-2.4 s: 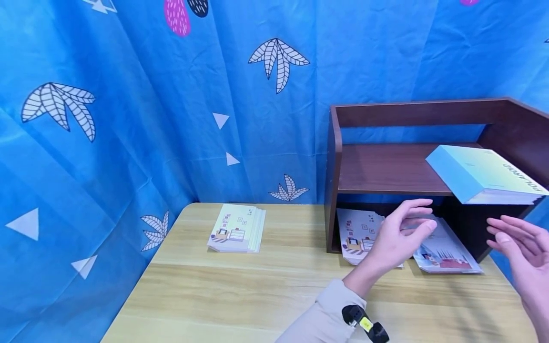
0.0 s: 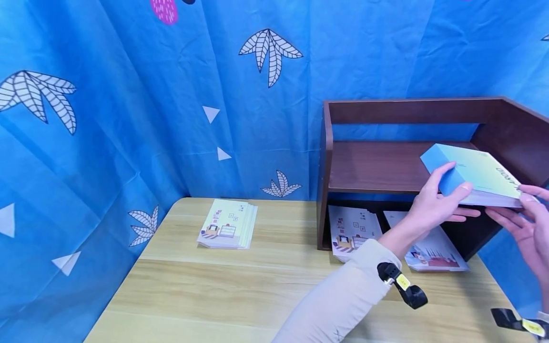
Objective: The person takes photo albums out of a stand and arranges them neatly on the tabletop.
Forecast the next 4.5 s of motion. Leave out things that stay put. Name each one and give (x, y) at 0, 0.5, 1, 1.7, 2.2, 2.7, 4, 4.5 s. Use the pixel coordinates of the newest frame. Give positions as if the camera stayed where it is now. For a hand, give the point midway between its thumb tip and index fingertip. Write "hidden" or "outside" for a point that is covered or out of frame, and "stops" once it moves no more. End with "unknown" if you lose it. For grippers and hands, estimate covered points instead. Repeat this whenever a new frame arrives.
blue and yellow Polaroid photo album: (476, 173) (490, 180) (490, 191) (474, 207) (457, 216) (441, 226) (393, 231) (377, 230)
left hand: (464, 174) (467, 182) (460, 199) (437, 216) (421, 225) (407, 235) (362, 246) (348, 243)

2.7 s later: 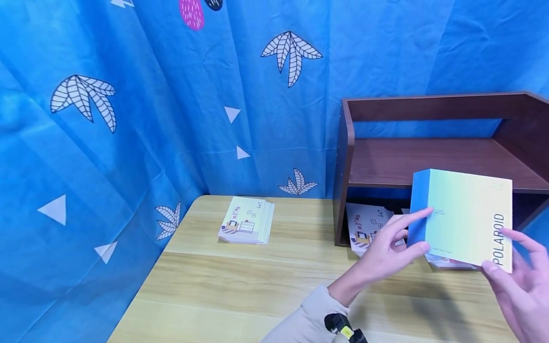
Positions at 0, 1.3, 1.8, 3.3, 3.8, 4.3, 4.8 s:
blue and yellow Polaroid photo album: (463, 218) (414, 223) (398, 222) (369, 208) (351, 200) (335, 194) (321, 192)
left hand: (428, 227) (382, 237) (369, 234) (339, 223) (319, 216) (306, 212) (293, 209)
right hand: (496, 249) (446, 249) (431, 244) (399, 226) (377, 218) (359, 210) (344, 207)

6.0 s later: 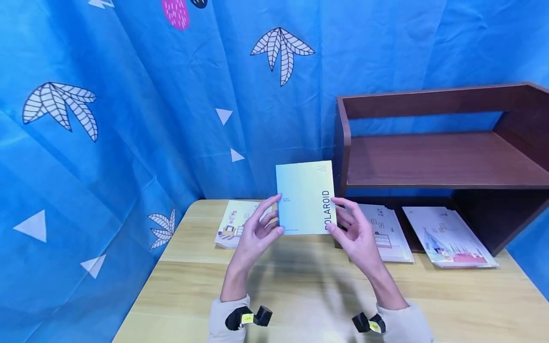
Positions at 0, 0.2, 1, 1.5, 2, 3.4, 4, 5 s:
blue and yellow Polaroid photo album: (306, 198) (304, 199) (304, 202) (303, 203) (302, 205) (297, 217) (296, 219) (297, 223)
left hand: (278, 213) (277, 214) (278, 214) (278, 214) (278, 216) (276, 224) (275, 227) (277, 229)
right hand: (327, 214) (326, 214) (322, 215) (320, 215) (318, 217) (311, 229) stops

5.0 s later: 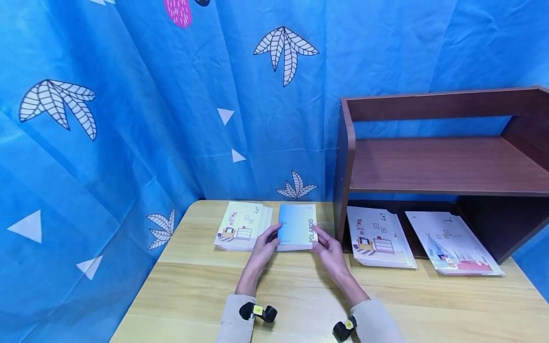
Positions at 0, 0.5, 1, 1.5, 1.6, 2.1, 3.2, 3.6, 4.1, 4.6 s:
left hand: (277, 232) (278, 233) (277, 234) (278, 230) (279, 231) (289, 236) (334, 250) (346, 251) (353, 252) (355, 250)
right hand: (310, 236) (311, 238) (313, 241) (315, 246) (317, 247) (335, 253) (380, 259) (394, 258) (409, 258) (412, 261)

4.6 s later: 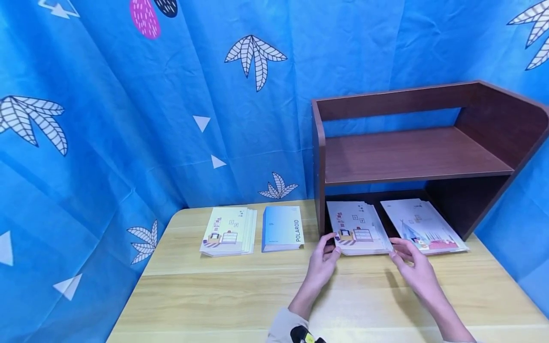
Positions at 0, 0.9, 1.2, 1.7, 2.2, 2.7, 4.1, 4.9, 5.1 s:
cream album with living room illustration: (359, 228) (358, 227) (357, 228) (357, 228) (359, 231) (365, 234) (375, 238) (382, 239) (385, 238)
left hand: (336, 242) (338, 238) (338, 238) (338, 240) (338, 243) (340, 245) (348, 250) (350, 245) (351, 246)
right hand: (388, 246) (382, 243) (378, 242) (377, 243) (377, 249) (380, 250) (394, 243) (406, 248) (410, 250)

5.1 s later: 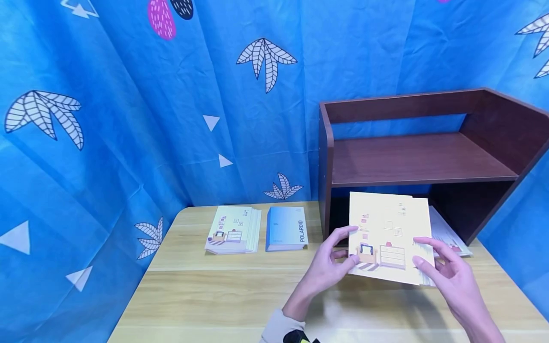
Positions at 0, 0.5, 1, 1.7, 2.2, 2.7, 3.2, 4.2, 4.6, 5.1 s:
cream album with living room illustration: (390, 238) (397, 236) (395, 226) (380, 215) (357, 204) (343, 205) (344, 204) (328, 205) (326, 206) (315, 211)
left hand: (356, 245) (360, 243) (357, 235) (341, 227) (320, 220) (309, 221) (306, 219) (291, 220) (287, 221) (278, 226)
right hand: (414, 250) (422, 251) (421, 241) (405, 229) (383, 219) (370, 220) (367, 219) (350, 219) (348, 222) (339, 224)

